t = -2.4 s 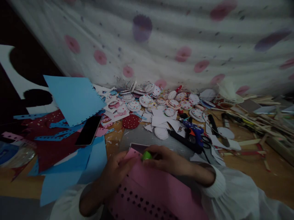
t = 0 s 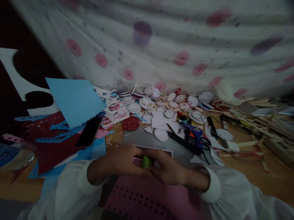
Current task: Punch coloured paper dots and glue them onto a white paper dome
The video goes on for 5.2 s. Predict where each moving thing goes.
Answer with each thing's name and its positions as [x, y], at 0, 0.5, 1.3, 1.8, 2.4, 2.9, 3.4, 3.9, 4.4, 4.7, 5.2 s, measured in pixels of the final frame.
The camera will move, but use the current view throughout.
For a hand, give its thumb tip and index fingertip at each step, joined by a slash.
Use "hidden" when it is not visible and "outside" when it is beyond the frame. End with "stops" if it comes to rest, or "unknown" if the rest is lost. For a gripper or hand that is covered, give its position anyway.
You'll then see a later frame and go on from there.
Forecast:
pink punched paper sheet: [152, 193] [151, 192] [157, 196] [141, 204] [134, 202] [126, 199] [130, 189] [150, 186] [160, 181] [158, 180] [147, 186]
small green paper punch: [147, 162] [146, 163] [151, 154] [159, 157] [158, 152] [157, 154] [178, 170] [162, 151] [160, 148] [144, 146] [145, 153]
right hand: [144, 168]/[136, 168] [146, 172]/[144, 170] [148, 157]/[150, 163] [157, 165]/[158, 164] [155, 160]/[156, 158] [153, 161]/[155, 156] [179, 182]/[171, 170] [157, 155]/[159, 156] [166, 156]/[162, 154] [164, 153]/[161, 145] [157, 149]/[160, 155]

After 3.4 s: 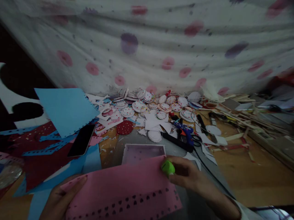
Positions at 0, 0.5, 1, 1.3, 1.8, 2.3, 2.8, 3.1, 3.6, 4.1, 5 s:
pink punched paper sheet: [123, 193] [144, 188] [152, 181] [150, 180] [140, 188] [140, 187] [139, 191] [138, 191] [141, 188] [139, 187] [139, 190]
small green paper punch: [168, 168] [154, 152] [151, 148] [137, 148] [137, 156] [140, 151] [145, 148] [144, 150] [145, 155] [145, 153] [148, 155]
left hand: [90, 176]/[94, 181] [137, 177]/[139, 157] [154, 154]/[152, 145] [142, 152]/[144, 147] [148, 156]/[144, 162] [144, 151]/[148, 149] [151, 153]/[149, 150] [150, 154]/[148, 151] [154, 162]/[149, 155] [152, 162]/[149, 153] [150, 162]/[152, 155]
right hand: [169, 179]/[162, 169] [149, 156]/[152, 157] [156, 156]/[154, 154] [155, 153]/[153, 146] [149, 150]/[152, 156] [152, 150]/[153, 157] [152, 150]/[154, 158] [151, 151]/[153, 159] [154, 150]/[153, 154] [152, 152]/[150, 158] [149, 163]/[144, 147]

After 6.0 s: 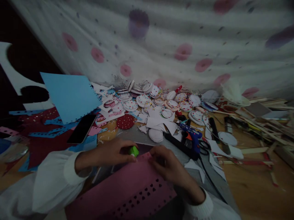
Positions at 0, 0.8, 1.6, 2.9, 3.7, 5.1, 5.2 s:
pink punched paper sheet: [125, 191] [126, 190] [129, 191] [129, 196] [129, 193] stops
small green paper punch: [134, 151] [137, 150] [137, 156] [141, 163] [139, 160] [143, 160] [143, 162]
left hand: [137, 160]/[137, 154] [141, 156]/[139, 154] [144, 169]/[139, 160] [144, 171]/[144, 167] [145, 171]/[140, 164] [147, 178]/[145, 138] [147, 179]/[144, 137]
right hand: [150, 159]/[150, 161] [150, 155]/[154, 162] [148, 154]/[147, 157] [142, 173]/[143, 163] [150, 158]/[146, 158] [145, 169]/[143, 156] [146, 172]/[144, 160]

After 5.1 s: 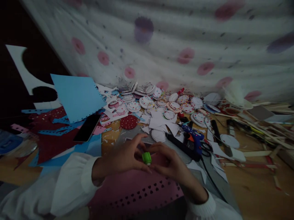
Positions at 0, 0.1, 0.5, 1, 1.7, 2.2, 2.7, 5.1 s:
pink punched paper sheet: [136, 188] [135, 188] [140, 181] [135, 186] [137, 194] [141, 184] [136, 178] [137, 179]
small green paper punch: [147, 158] [147, 160] [170, 157] [159, 162] [150, 170] [146, 162] hidden hidden
left hand: [151, 175]/[149, 138] [151, 176]/[148, 137] [125, 164]/[123, 168] [123, 161]/[123, 165] [136, 166]/[139, 168] [129, 157]/[126, 164] [125, 150]/[123, 157] [129, 151]/[128, 156]
right hand: [149, 166]/[147, 154] [150, 169]/[147, 159] [170, 160]/[170, 154] [163, 169]/[155, 157] [152, 177]/[143, 171] [145, 172]/[138, 158] unknown

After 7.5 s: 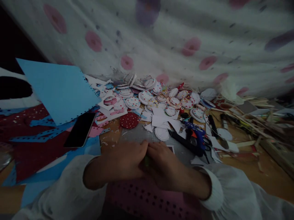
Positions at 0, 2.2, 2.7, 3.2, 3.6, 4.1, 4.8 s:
pink punched paper sheet: [149, 196] hidden [75, 112] [79, 94] stops
small green paper punch: [147, 162] [171, 162] [200, 171] [193, 183] [203, 188] [232, 181] [151, 117]
shallow white box of paper dots: [152, 161] [152, 161] [152, 161] [152, 161] [152, 160] [125, 160] [154, 187]
right hand: [147, 168]/[142, 160] [170, 161]/[160, 159] [198, 162]/[192, 170] [191, 183]/[181, 178] [200, 191]/[196, 195] [225, 178]/[214, 169] [153, 115]/[152, 112]

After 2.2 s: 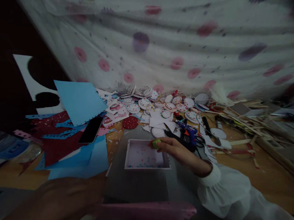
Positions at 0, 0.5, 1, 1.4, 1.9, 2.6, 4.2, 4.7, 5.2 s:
pink punched paper sheet: hidden [89, 115] [93, 102] stops
small green paper punch: [156, 144] [180, 152] [177, 163] [182, 164] [204, 158] [147, 117] [144, 120] stops
shallow white box of paper dots: [147, 155] [147, 155] [147, 155] [149, 153] [125, 147] [148, 171] [148, 169] stops
blue hot glue gun: [191, 131] [191, 131] [191, 131] [191, 131] [191, 131] [191, 131] [235, 161] hidden hidden
right hand: [156, 143]/[151, 145] [180, 147]/[178, 155] [175, 163]/[170, 163] [181, 167]/[179, 173] [200, 157]/[196, 154] [149, 116]/[148, 114] [236, 172]/[240, 179] unknown

